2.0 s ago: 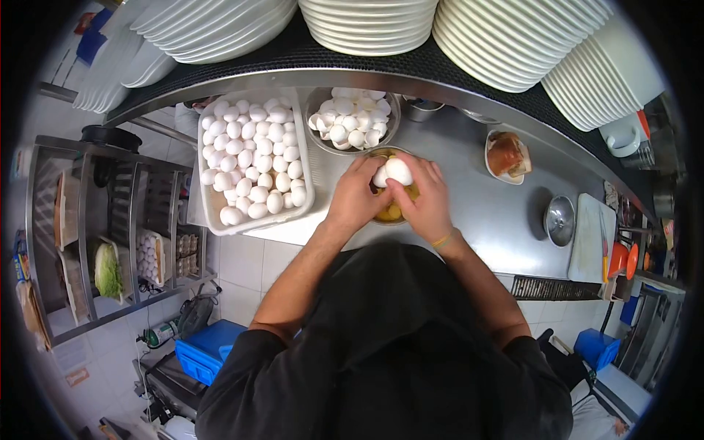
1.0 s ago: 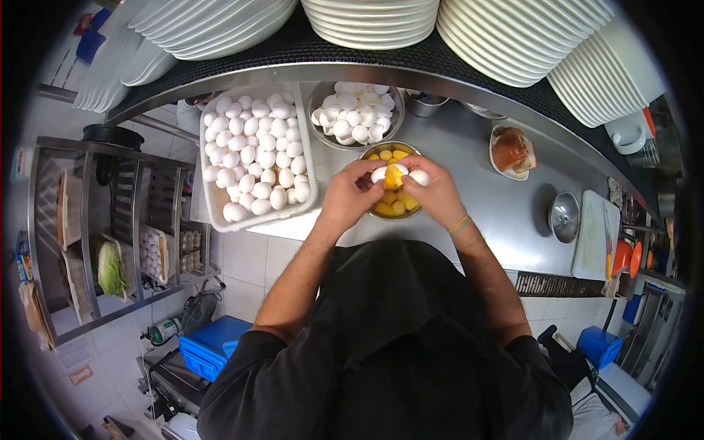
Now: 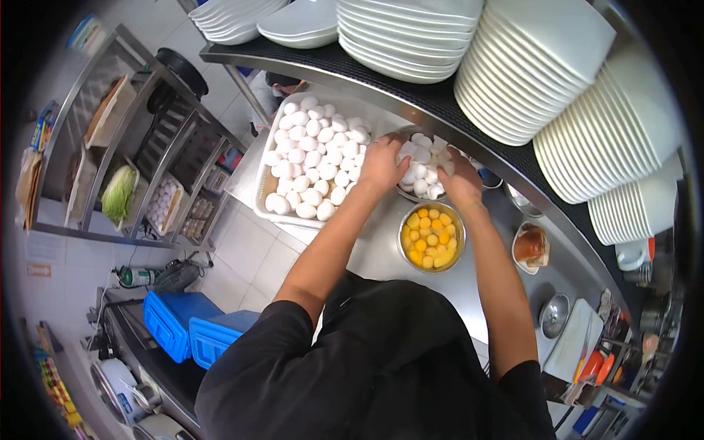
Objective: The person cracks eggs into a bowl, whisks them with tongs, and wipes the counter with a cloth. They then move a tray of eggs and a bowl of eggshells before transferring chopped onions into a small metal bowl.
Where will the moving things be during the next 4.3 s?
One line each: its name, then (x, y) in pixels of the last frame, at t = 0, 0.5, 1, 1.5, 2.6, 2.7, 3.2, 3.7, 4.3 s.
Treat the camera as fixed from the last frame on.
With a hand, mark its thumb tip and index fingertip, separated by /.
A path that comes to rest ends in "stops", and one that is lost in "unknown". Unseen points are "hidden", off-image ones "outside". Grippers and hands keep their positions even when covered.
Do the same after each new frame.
white egg: (448, 166) (466, 195) (493, 200) (471, 222) (444, 233) (444, 233) (459, 207) (448, 173) hidden
white egg: hidden (282, 168) (418, 209) (440, 229) (428, 234) (426, 235) (408, 190) (341, 194) (267, 202)
left hand: (405, 158)/(404, 138) (295, 170)/(277, 163) (420, 220)/(422, 197) (440, 240)/(445, 217) (440, 241)/(438, 224) (440, 241)/(437, 224) (412, 194)/(413, 173) (413, 145)/(403, 128) (275, 206)/(264, 196)
right hand: (440, 168)/(450, 150) (455, 190)/(462, 182) (479, 208)/(501, 184) (465, 225)/(475, 213) (442, 241)/(444, 227) (441, 241)/(444, 227) (457, 216)/(462, 196) (447, 180)/(455, 159) (280, 165)/(279, 149)

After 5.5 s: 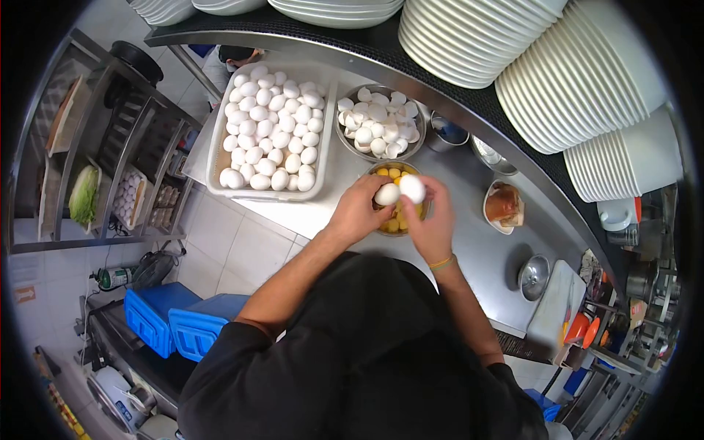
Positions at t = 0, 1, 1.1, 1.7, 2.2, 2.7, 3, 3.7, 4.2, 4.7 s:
white egg: (387, 195) (382, 201) (383, 202) (369, 185) (279, 193) (205, 203) (213, 207) (344, 187) (384, 189) (375, 192)
white egg: (412, 189) (401, 200) (401, 200) (410, 191) (386, 116) hidden hidden hidden hidden hidden
white egg: hidden hidden hidden hidden hidden hidden (231, 177) (394, 157) (417, 186) (398, 192)
left hand: (390, 205)/(389, 179) (398, 210)/(394, 193) (398, 209)/(393, 194) (376, 191)/(379, 173) (364, 118)/(354, 102) (207, 206)/(207, 196) (219, 206)/(212, 199) (354, 198)/(345, 175) (389, 200)/(387, 174) (392, 203)/(393, 186)
right hand: (402, 198)/(419, 180) (400, 209)/(400, 195) (400, 208)/(400, 193) (410, 201)/(410, 179) (383, 122)/(388, 96) (239, 173)/(247, 165) (230, 185)/(240, 167) (380, 173)/(402, 140) (413, 190)/(422, 178) (403, 197)/(400, 187)

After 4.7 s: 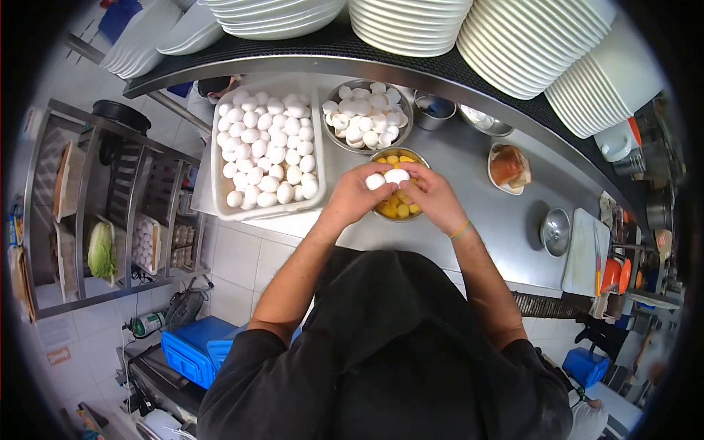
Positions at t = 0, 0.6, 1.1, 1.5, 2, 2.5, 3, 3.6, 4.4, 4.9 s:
white egg: (375, 181) (382, 182) (374, 186) (351, 127) (262, 152) hidden hidden hidden hidden hidden
white egg: (397, 176) (401, 177) (413, 171) (375, 118) hidden hidden hidden hidden hidden hidden
left hand: (394, 188)/(392, 172) (398, 186)/(393, 172) (379, 191)/(382, 169) (354, 133)/(353, 113) (271, 150)/(258, 140) (273, 173)/(272, 164) (267, 181)/(258, 160) (328, 316)/(306, 307) (278, 309)/(273, 309) (218, 175)/(219, 176)
right hand: (403, 179)/(398, 171) (402, 186)/(403, 169) (416, 182)/(410, 161) (374, 126)/(379, 105) (435, 98)/(440, 85) (418, 47)/(424, 47) (409, 49)/(412, 53) (434, 53)/(435, 60) (399, 82)/(400, 94) (304, 189)/(313, 197)

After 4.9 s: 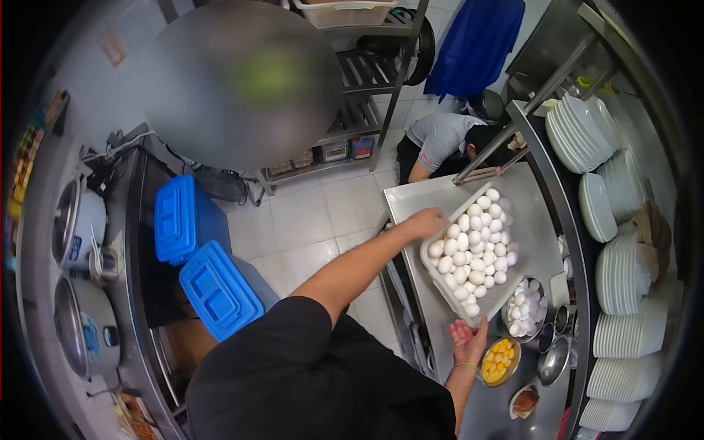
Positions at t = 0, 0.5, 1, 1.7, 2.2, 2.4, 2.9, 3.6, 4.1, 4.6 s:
white plastic basket of eggs: (475, 251) (471, 255) (470, 258) (462, 257) (396, 184) (353, 150) (346, 139) (354, 128) (348, 116) (348, 116)
left hand: (448, 223)/(439, 218) (447, 231)/(436, 226) (424, 262)/(413, 266) (439, 245)/(434, 225) (356, 172)/(367, 160) (316, 146)/(325, 140) (315, 142)/(319, 137) (325, 138)/(326, 139) (293, 219)/(292, 224) (319, 185)/(321, 186)
right hand: (483, 317)/(471, 319) (461, 306)/(453, 299) (464, 313)/(459, 306) (455, 322)/(454, 311) (399, 253)/(402, 249) (364, 207)/(367, 205) (356, 171)/(356, 171) (365, 149)/(364, 149) (351, 126)/(351, 131) (343, 207)/(339, 208)

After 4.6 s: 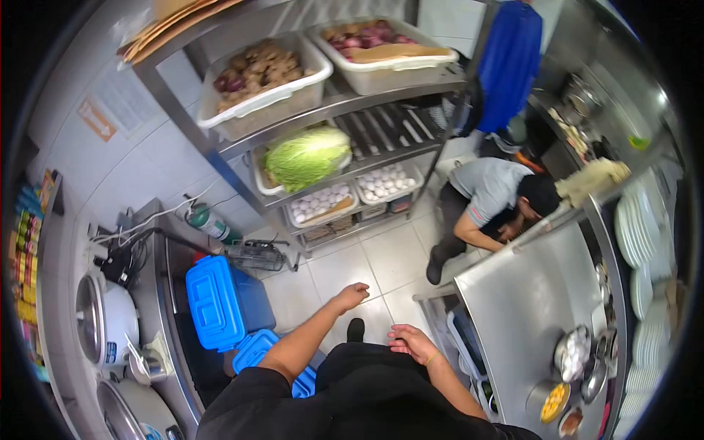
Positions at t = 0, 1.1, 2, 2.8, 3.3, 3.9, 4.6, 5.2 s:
metal bowl of cracked eggs: (553, 403) (553, 403) (553, 403) (519, 423) (522, 429) stops
left hand: (369, 295)/(369, 289) (504, 407)/(516, 389) (514, 425)/(522, 408) (517, 420)/(519, 407) (518, 424)/(529, 414) stops
right hand: (398, 330)/(393, 326) (576, 416)/(575, 414) (563, 417)/(559, 417) outside stops

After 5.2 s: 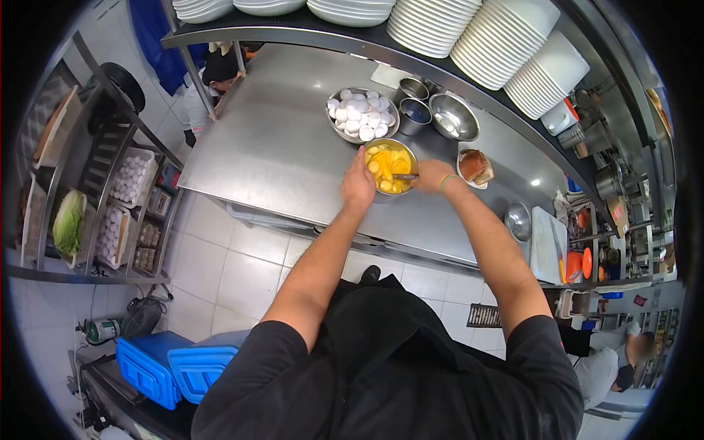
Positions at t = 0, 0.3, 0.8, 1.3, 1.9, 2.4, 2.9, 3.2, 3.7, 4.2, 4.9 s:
metal tongs: (406, 176) (406, 163) (406, 177) (405, 160) (405, 161) (407, 176) (401, 168) (404, 176) (403, 168) (405, 177) (407, 166)

